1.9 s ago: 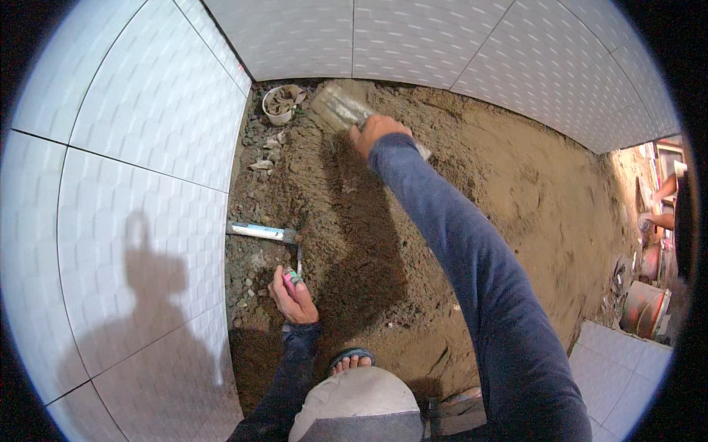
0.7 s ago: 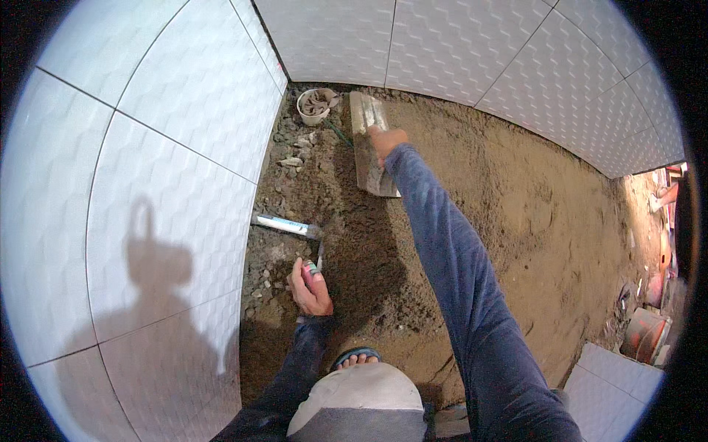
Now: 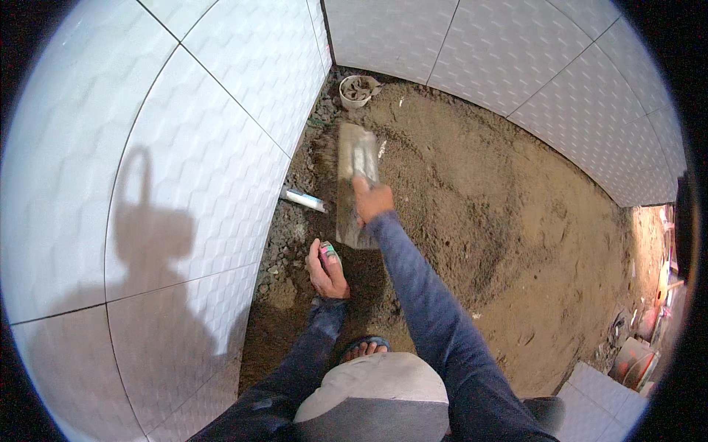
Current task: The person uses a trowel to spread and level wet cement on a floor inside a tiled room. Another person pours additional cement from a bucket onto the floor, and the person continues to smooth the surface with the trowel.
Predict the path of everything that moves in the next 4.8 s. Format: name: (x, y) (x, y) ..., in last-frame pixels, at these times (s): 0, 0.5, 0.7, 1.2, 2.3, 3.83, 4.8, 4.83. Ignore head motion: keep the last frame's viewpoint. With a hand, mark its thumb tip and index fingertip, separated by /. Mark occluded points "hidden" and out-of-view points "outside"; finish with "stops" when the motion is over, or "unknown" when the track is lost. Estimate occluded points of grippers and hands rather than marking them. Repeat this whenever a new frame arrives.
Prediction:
rectangular metal trowel: (357, 183) (362, 156) (399, 157) (448, 219) (391, 170) (368, 175) (407, 300) (404, 298)
green and pink tape measure: (327, 253) (322, 255) (320, 258) (315, 278) (354, 299) (317, 281) (256, 290) (249, 298)
left hand: (329, 257)/(313, 242) (325, 259)/(309, 244) (323, 262)/(307, 246) (313, 282)/(301, 262) (356, 309)/(342, 276) (316, 283)/(304, 262) (236, 296)/(223, 265) (229, 303)/(215, 269)
right hand: (355, 181)/(363, 201) (355, 173)/(375, 172) (396, 174)/(416, 174) (423, 222)/(439, 223) (387, 188)/(405, 186) (365, 162)/(377, 173) (417, 323)/(420, 304) (414, 320)/(417, 300)

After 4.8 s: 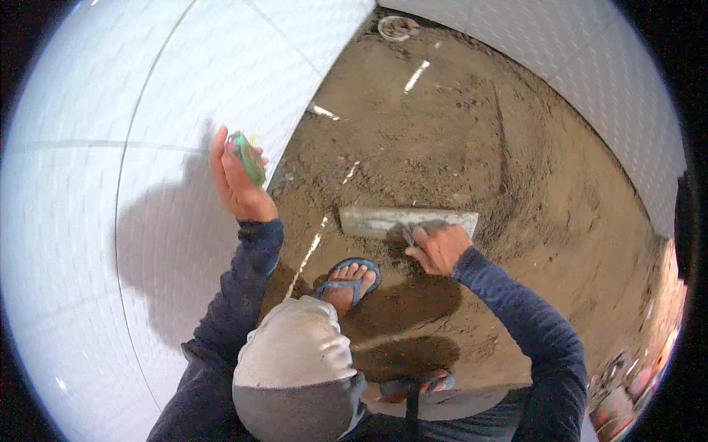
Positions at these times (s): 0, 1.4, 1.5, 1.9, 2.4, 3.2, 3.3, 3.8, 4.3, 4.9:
rectangular metal trowel: (407, 223) (371, 214) (353, 205) (343, 192) (292, 280) (429, 137) (397, 138) (560, 155) (493, 226) (545, 199)
green and pink tape measure: (247, 158) (268, 281) (266, 282) (271, 282) (294, 301) (301, 316) (299, 315) (312, 278) (312, 259) (340, 122)
left hand: (226, 152)/(227, 131) (245, 270)/(262, 256) (244, 271)/(261, 258) (250, 270)/(270, 256) (277, 289)/(302, 279) (294, 303)/(318, 298) (295, 301)/(320, 297) (303, 268)/(319, 256) (309, 246)/(318, 235) (354, 121)/(338, 101)
right hand: (411, 248)/(420, 231) (359, 226)/(352, 238) (338, 215)/(335, 229) (324, 206)/(334, 220) (279, 295)/(295, 289) (401, 144)/(425, 152) (395, 147)/(417, 152) (539, 171)/(552, 171) (495, 256)/(508, 247) (530, 207)/(540, 218)

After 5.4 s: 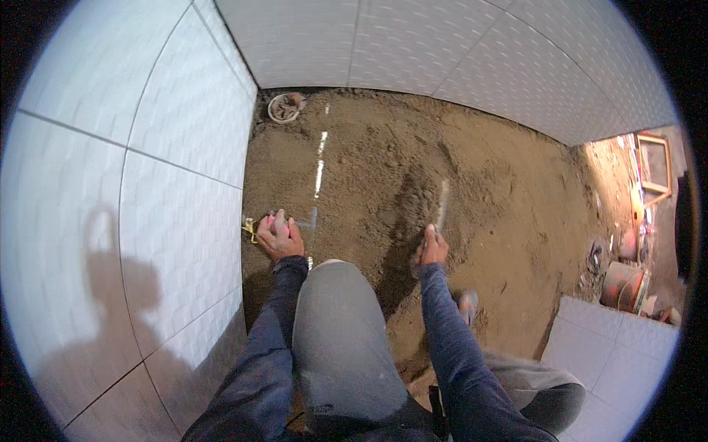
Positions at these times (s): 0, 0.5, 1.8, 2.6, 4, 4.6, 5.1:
rectangular metal trowel: (439, 217) (374, 194) (437, 165) stops
left hand: (293, 219)/(284, 212) (285, 205)/(275, 198) (281, 204)/(274, 207) stops
right hand: (434, 225)/(428, 238) (378, 193)/(377, 206) (380, 180)/(389, 165) (279, 132)/(289, 120) (258, 136)/(259, 115) (308, 200)/(311, 172) (321, 135)/(317, 140)

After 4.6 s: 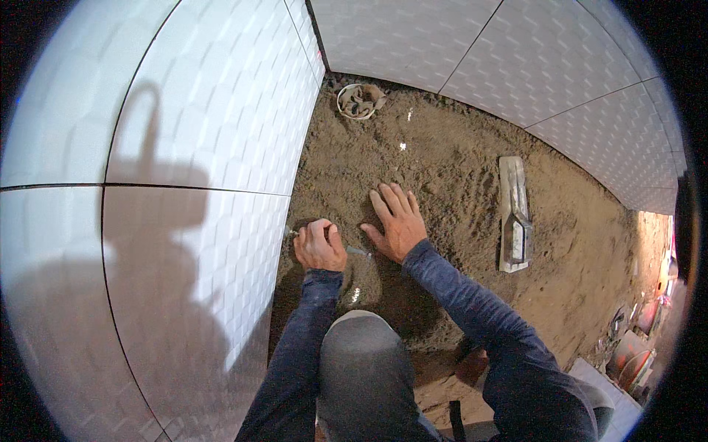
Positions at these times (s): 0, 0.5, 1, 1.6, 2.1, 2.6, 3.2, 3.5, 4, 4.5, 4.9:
right hand: (369, 223)/(379, 190) (398, 146)/(391, 151) (335, 86)/(351, 76) (333, 99)/(335, 85) (333, 110)/(332, 92) (405, 129)/(407, 109) (447, 169)/(457, 165) (409, 106)/(424, 90) (387, 121)/(389, 100) (391, 110)/(397, 88) (367, 130)/(384, 105)

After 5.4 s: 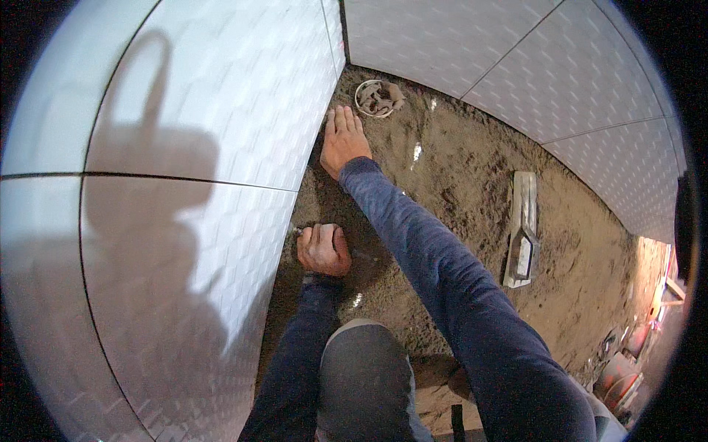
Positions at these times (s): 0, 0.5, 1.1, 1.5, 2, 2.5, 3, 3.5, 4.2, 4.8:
rectangular metal trowel: (522, 229) (522, 229) (522, 229) (522, 229) (513, 209) (540, 204) (464, 216) (442, 191) (423, 226) (431, 311)
green and pink tape measure: hidden hidden hidden hidden hidden hidden hidden hidden (345, 348) (334, 392)
left hand: (338, 227)/(335, 231) (340, 228)/(337, 233) (335, 230)/(332, 232) (333, 229)/(330, 231) (330, 229)/(328, 230) (332, 229)/(330, 230) (335, 227)/(331, 229) (332, 226)/(327, 228) (316, 336)/(333, 338) (307, 377)/(322, 382)
right hand: (329, 137)/(336, 109) (342, 100)/(349, 80) (328, 166)/(340, 136) (503, 211)/(528, 203) (506, 226)/(521, 228) (541, 205)/(548, 216) (466, 236)/(475, 237) (446, 207)/(457, 190) (433, 233)/(449, 215) (447, 303)/(441, 311)

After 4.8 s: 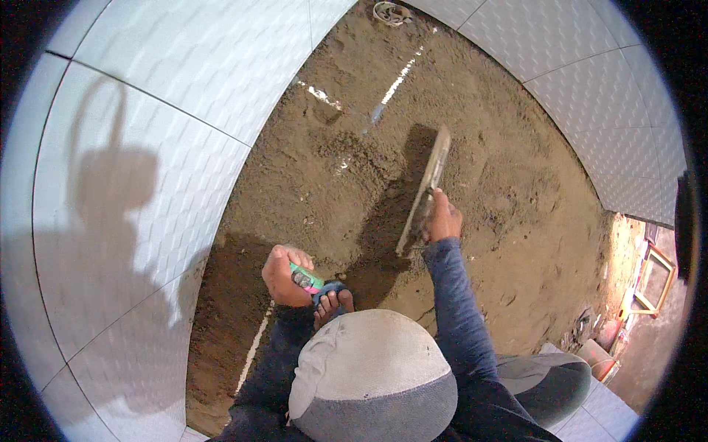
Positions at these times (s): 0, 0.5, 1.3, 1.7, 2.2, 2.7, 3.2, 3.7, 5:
rectangular metal trowel: (425, 190) (347, 165) (320, 200) (388, 87) (317, 192) (287, 246) (238, 318) (311, 264) (324, 315)
green and pink tape measure: (305, 278) (298, 287) (285, 290) (287, 286) (265, 402) outside outside outside (263, 434)
left hand: (275, 250)/(292, 262) (266, 260)/(286, 273) (248, 261)/(274, 272) (252, 257)/(274, 269) (223, 392)/(243, 389) outside/(246, 440) (282, 432)/(295, 430) (274, 441)/(289, 436) (228, 431)/(246, 432)
right hand: (440, 190)/(431, 207) (354, 163)/(364, 181) (327, 208)/(346, 196) (386, 89)/(405, 93) (310, 199)/(330, 195) (284, 242)/(305, 232) (243, 324)/(260, 315) (322, 272)/(342, 258) (342, 316)/(358, 297)

